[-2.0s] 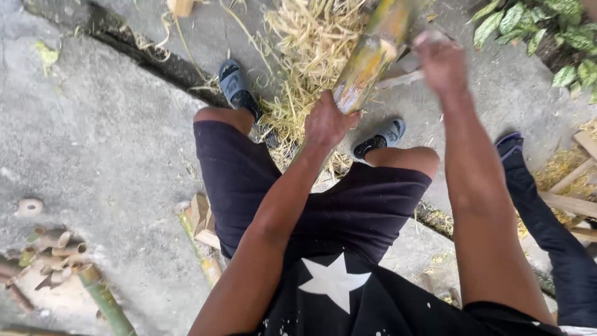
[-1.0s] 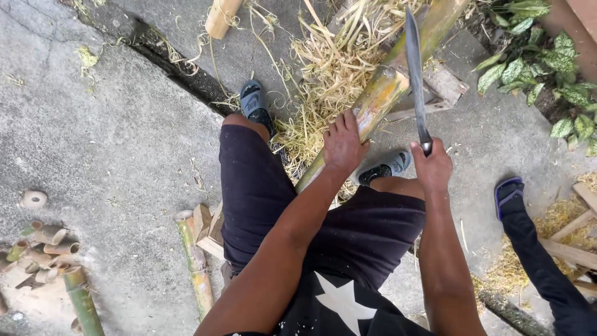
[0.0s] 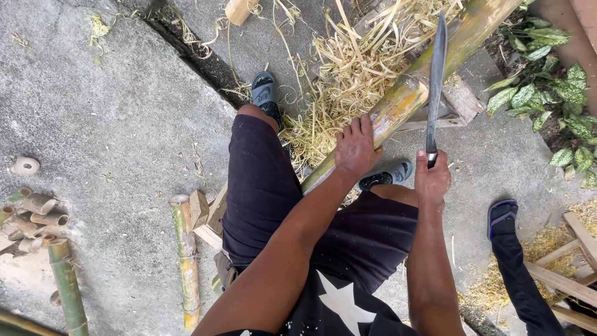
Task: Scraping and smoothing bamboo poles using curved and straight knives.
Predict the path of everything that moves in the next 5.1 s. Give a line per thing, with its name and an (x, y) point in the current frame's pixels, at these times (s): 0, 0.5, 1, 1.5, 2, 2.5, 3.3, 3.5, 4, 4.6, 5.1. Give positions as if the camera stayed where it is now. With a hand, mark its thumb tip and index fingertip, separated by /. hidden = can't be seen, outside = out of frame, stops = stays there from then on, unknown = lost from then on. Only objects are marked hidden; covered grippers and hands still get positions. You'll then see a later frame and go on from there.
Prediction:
long green bamboo pole: (410, 91) (412, 89) (414, 90) (419, 95) (414, 94) (406, 106) (417, 101) (413, 101) (408, 102) (411, 94) (408, 99)
long machete knife: (436, 86) (439, 84) (388, 102) (444, 92) (375, 112) (426, 93) (422, 88) (371, 121) (427, 96) (386, 99) (445, 104)
left hand: (381, 152)/(361, 114) (382, 152)/(364, 115) (382, 152)/(363, 114) (383, 156)/(365, 119) (381, 154)/(364, 116) (362, 177)/(343, 148) (368, 169)/(347, 133) (370, 168)/(347, 133) (373, 164)/(350, 128) stops
right hand: (419, 152)/(430, 155) (422, 149)/(427, 157) (417, 151)/(428, 162) (441, 131)/(452, 147) (411, 147)/(427, 157) (430, 147)/(442, 160) (424, 133)/(433, 154) (410, 143)/(427, 154) (432, 124)/(452, 141) (432, 140)/(454, 154) (434, 140)/(448, 152)

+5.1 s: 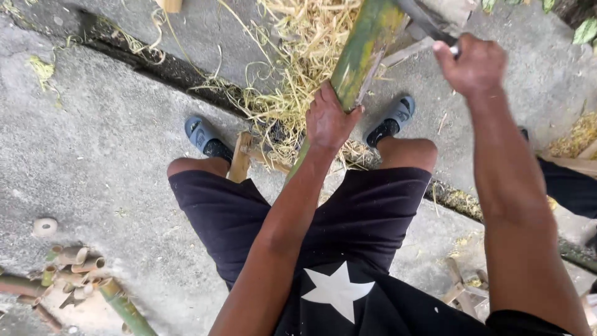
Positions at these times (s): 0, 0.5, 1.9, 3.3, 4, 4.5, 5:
long green bamboo pole: (373, 33) (370, 41) (373, 46) (389, 34) (395, 23) (392, 27) (391, 35)
long machete knife: (422, 19) (397, 55) (388, 49) (367, 37) (410, 30) (410, 35) (357, 39)
left hand: (362, 115)/(324, 85) (362, 116)/(324, 86) (368, 116)/(336, 90) (374, 123)/(347, 99) stops
right hand: (421, 66)/(444, 72) (411, 72)/(430, 80) (398, 69)/(412, 78) (388, 79)/(389, 89) (399, 76)/(394, 88) (390, 83)/(384, 95) (372, 84)/(377, 100)

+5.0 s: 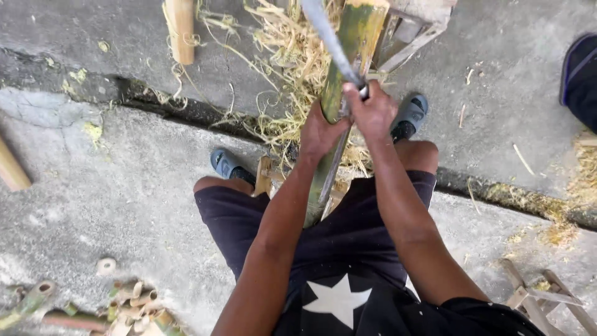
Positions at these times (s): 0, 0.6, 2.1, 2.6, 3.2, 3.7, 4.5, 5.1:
long green bamboo pole: (359, 33) (355, 35) (348, 100) (345, 109) (342, 120) (340, 118) (336, 113) (341, 107)
long machete knife: (331, 42) (354, 26) hidden (305, 150) (339, 151) (315, 165) (352, 95) (363, 78)
left hand: (354, 120)/(331, 97) (356, 116)/(332, 100) (339, 199)/(308, 178) (338, 196)/(308, 178) (335, 203)/(308, 185) (336, 201)/(312, 182) (344, 175)/(317, 152) (346, 133)/(327, 119)
right hand: (353, 82)/(365, 96) (338, 56)/(383, 43) unknown

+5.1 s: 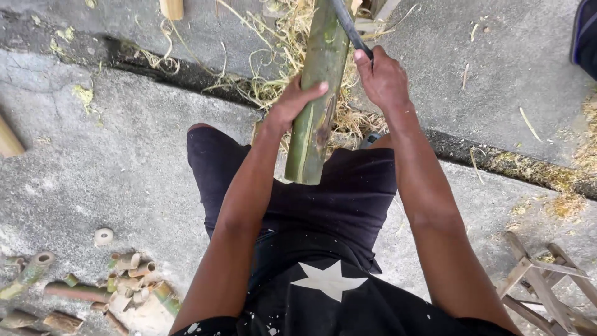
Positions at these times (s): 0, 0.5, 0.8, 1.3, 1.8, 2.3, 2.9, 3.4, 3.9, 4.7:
long green bamboo pole: (324, 61) (329, 57) (329, 58) (323, 91) (321, 100) (319, 101) (325, 91) (321, 99) (338, 84) (342, 76)
long machete knife: (349, 26) (362, 20) (363, 16) (318, 95) (327, 71) (380, 69) (292, 129) (376, 78) (295, 89) (396, 55)
left hand: (327, 88)/(310, 76) (315, 136)/(307, 112) (320, 139)/(302, 108) (310, 182)/(295, 148) (306, 184)/(296, 152) (303, 184)/(294, 152) (299, 190)/(295, 155) (297, 187)/(296, 158) (303, 194)/(304, 162) (303, 184)/(310, 167)
right hand: (357, 53)/(370, 67) (366, 36)/(376, 50) (365, 29)/(377, 43) (372, 106)/(385, 113) (379, 103)/(384, 107) (379, 105)/(383, 103) (363, 126)/(368, 125) (373, 115)/(376, 113) (359, 123)/(365, 121) (386, 107)/(393, 105)

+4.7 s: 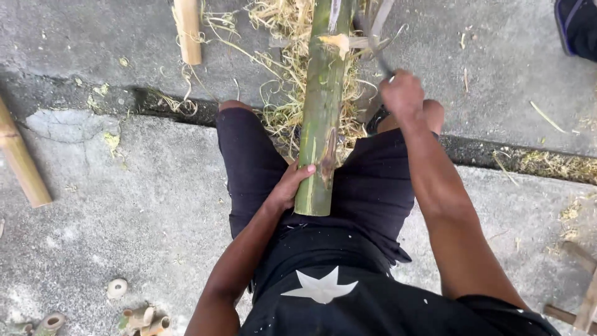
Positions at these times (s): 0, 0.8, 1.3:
long machete knife: (373, 45) (360, 57) (306, 110)
right hand: (378, 92)/(384, 90) (377, 86)/(384, 83) (366, 104)/(367, 99)

